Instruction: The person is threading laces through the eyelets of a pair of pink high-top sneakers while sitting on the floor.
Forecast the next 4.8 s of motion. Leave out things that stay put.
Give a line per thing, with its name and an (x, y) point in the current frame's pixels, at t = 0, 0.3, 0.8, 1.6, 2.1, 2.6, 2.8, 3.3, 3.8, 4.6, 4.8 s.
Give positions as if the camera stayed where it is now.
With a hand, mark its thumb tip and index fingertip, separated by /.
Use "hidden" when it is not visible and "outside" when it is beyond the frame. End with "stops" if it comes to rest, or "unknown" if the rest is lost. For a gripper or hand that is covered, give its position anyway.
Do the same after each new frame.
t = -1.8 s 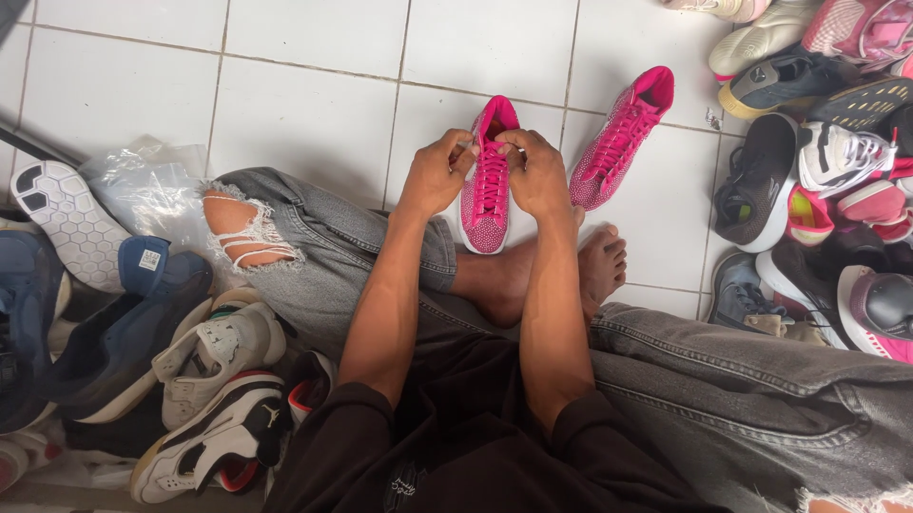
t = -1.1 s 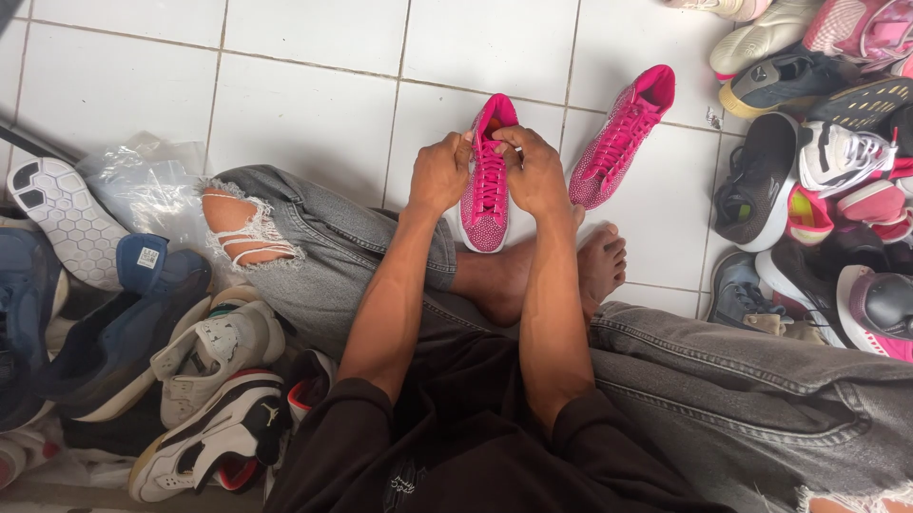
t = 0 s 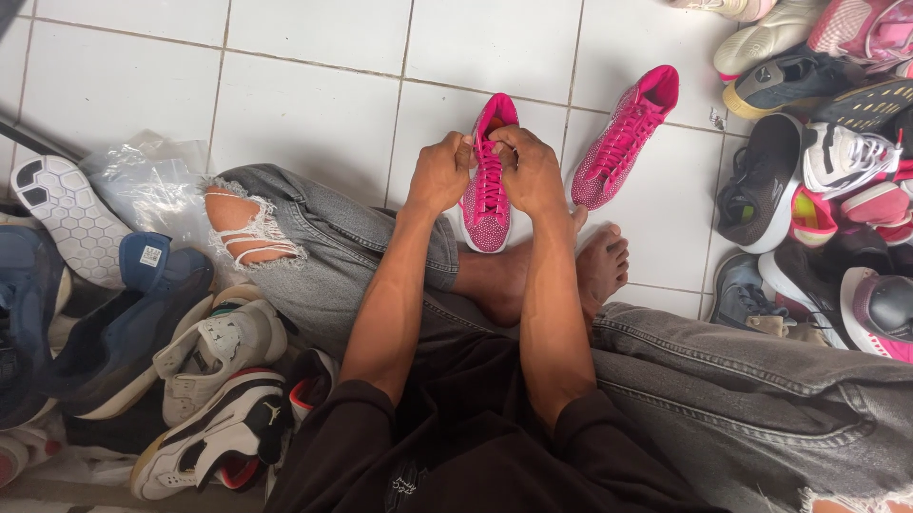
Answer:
left hand: (468, 136)/(469, 161) (469, 136)/(471, 161) (476, 144)/(477, 140) (465, 144)/(477, 143) (472, 148)/(479, 147) (470, 149)/(478, 146) (469, 149)/(481, 143) (470, 152)/(481, 146) (467, 151)/(483, 144) stops

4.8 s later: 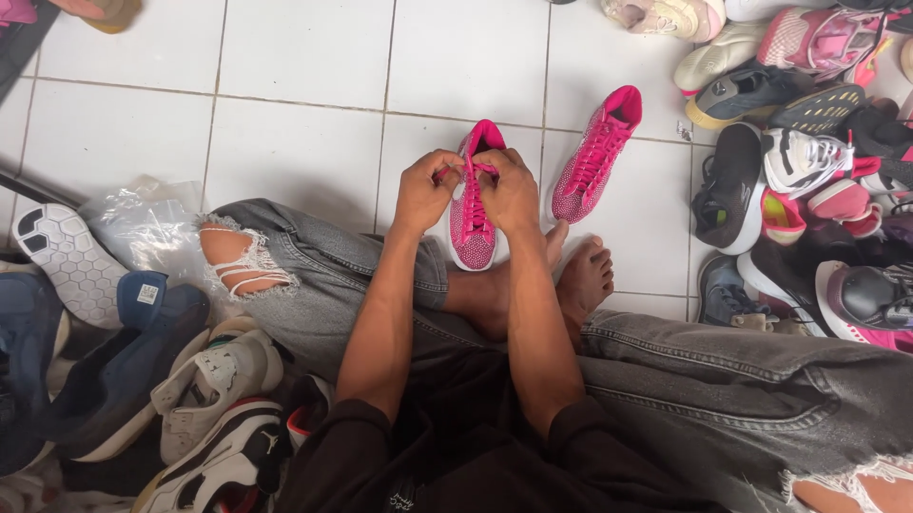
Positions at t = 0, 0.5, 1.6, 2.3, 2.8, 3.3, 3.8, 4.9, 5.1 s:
left hand: (456, 171)/(465, 163) (457, 173)/(463, 170) (459, 168)/(466, 166) (452, 166)/(460, 164) (445, 165)/(452, 162) (437, 161)/(440, 149) (484, 182)/(493, 167) (476, 182)/(482, 173) (467, 183)/(471, 175)
right hand: (480, 174)/(474, 161) (486, 176)/(478, 158) (488, 179)/(484, 164) (502, 192)/(502, 184) (498, 189)/(498, 189) (505, 177)/(501, 171) (495, 184)/(486, 175) (484, 177)/(480, 165) (485, 164)/(484, 158)

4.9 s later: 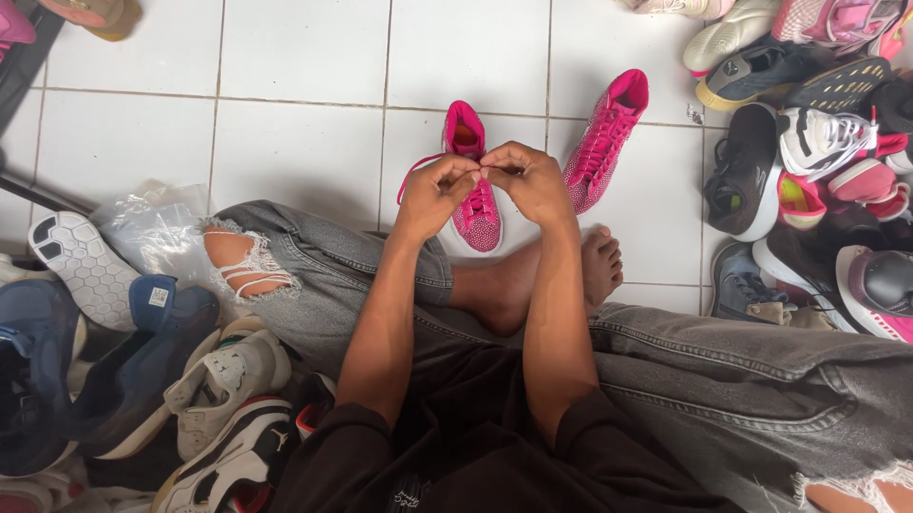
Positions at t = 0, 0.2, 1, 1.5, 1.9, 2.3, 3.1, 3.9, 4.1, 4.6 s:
pink high-top sneaker with pink laces: (471, 178) (471, 178) (464, 195) stops
left hand: (479, 177)/(484, 169) (470, 179)/(473, 171) (463, 173)/(461, 170) (458, 178)/(456, 179) (462, 174)/(461, 174) (461, 178)/(462, 167) (457, 166)/(458, 134) (459, 163)/(450, 124) (458, 164)/(448, 123) (461, 173)/(458, 126)
right hand: (487, 173)/(482, 160) (488, 158)/(486, 153) (476, 163)/(474, 164) (467, 169)/(466, 172) (474, 170)/(468, 164) (472, 169)/(469, 167) (509, 154)/(503, 150) (487, 153)/(485, 153) (488, 151)/(488, 152) (467, 162)/(463, 137)

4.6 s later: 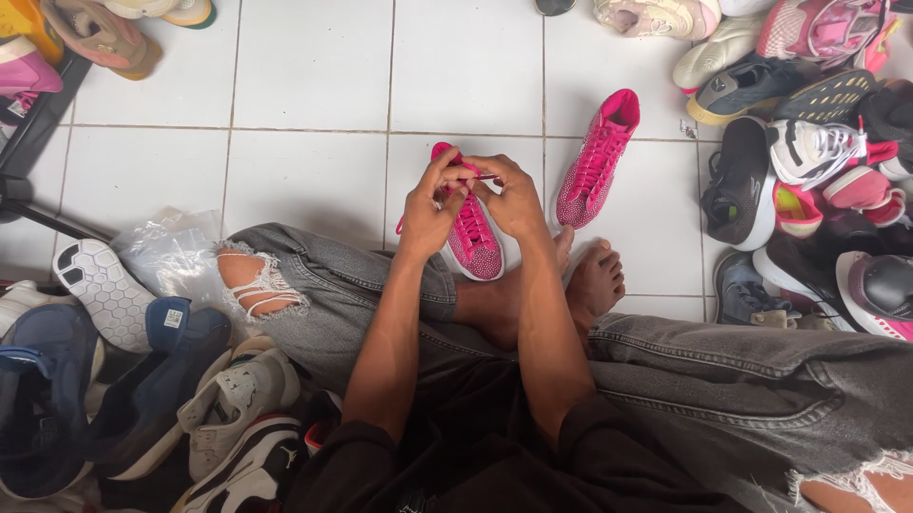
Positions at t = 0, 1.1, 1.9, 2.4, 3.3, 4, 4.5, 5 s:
left hand: (463, 193)/(458, 149) (457, 180)/(456, 176) (458, 179)/(457, 173) (456, 180)/(458, 173) (456, 188)/(463, 179) (458, 189)/(466, 177) stops
right hand: (468, 182)/(463, 159) (479, 182)/(475, 174) (471, 181)/(470, 168) (489, 177)/(482, 165) (497, 178)/(495, 191) (479, 185)/(473, 187) (494, 180)/(487, 187) (472, 178)/(470, 180)

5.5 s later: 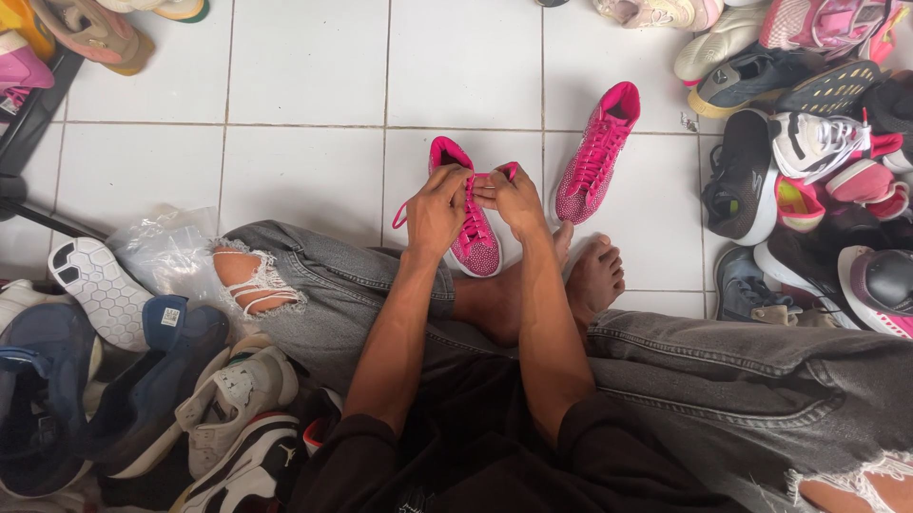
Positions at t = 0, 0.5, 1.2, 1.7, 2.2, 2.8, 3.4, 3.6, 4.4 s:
pink high-top sneaker with pink laces: (468, 208) (468, 210) (469, 210) (469, 209) (467, 202) (482, 193) (490, 188) (487, 189) (522, 207)
left hand: (463, 182)/(472, 175) (469, 182)/(475, 171) (464, 181)/(473, 165) (441, 172)/(444, 155) (445, 185)/(446, 182) (467, 177)/(476, 166) (501, 192)/(507, 183) (494, 186)/(498, 177) (508, 204)/(516, 205)
right hand: (491, 172)/(487, 176) (496, 170)/(489, 175) (488, 175)/(483, 176) (502, 170)/(498, 170) (507, 161)/(504, 162) (523, 192)/(526, 193) (498, 194)/(501, 192) (503, 187)/(504, 170) (538, 187)/(540, 182)

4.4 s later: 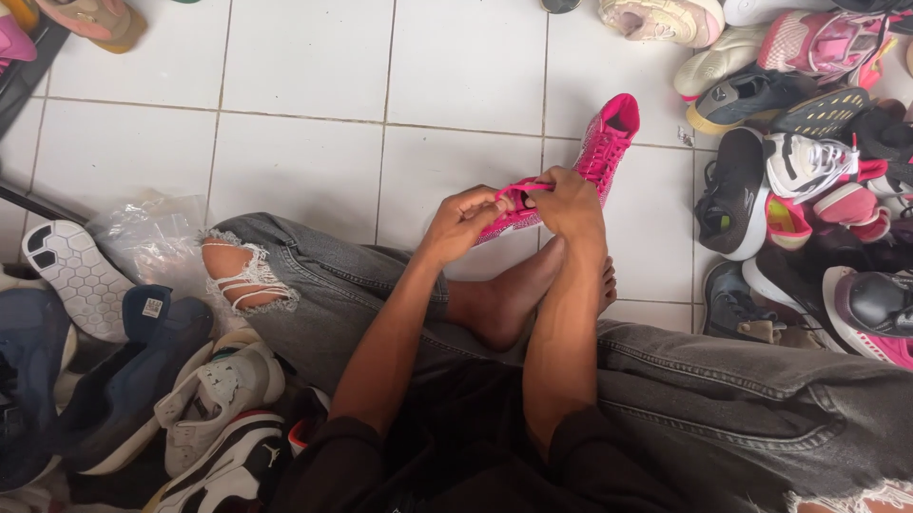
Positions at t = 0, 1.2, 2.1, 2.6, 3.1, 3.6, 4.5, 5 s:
pink high-top sneaker with pink laces: (514, 209) (469, 215) stops
left hand: (501, 206)/(509, 207) (472, 194)/(475, 190) (473, 189)/(474, 181) (465, 178)/(470, 176) (471, 215)/(471, 206) (470, 207)/(472, 195) (450, 190)/(452, 183) (460, 189)/(470, 176)
right hand: (531, 191)/(533, 187) (480, 205)/(474, 199) (467, 201)/(464, 196) (459, 204)/(462, 202) (472, 201)/(472, 199) (467, 201)/(470, 192) (473, 183)/(483, 199) (493, 178)/(491, 196)

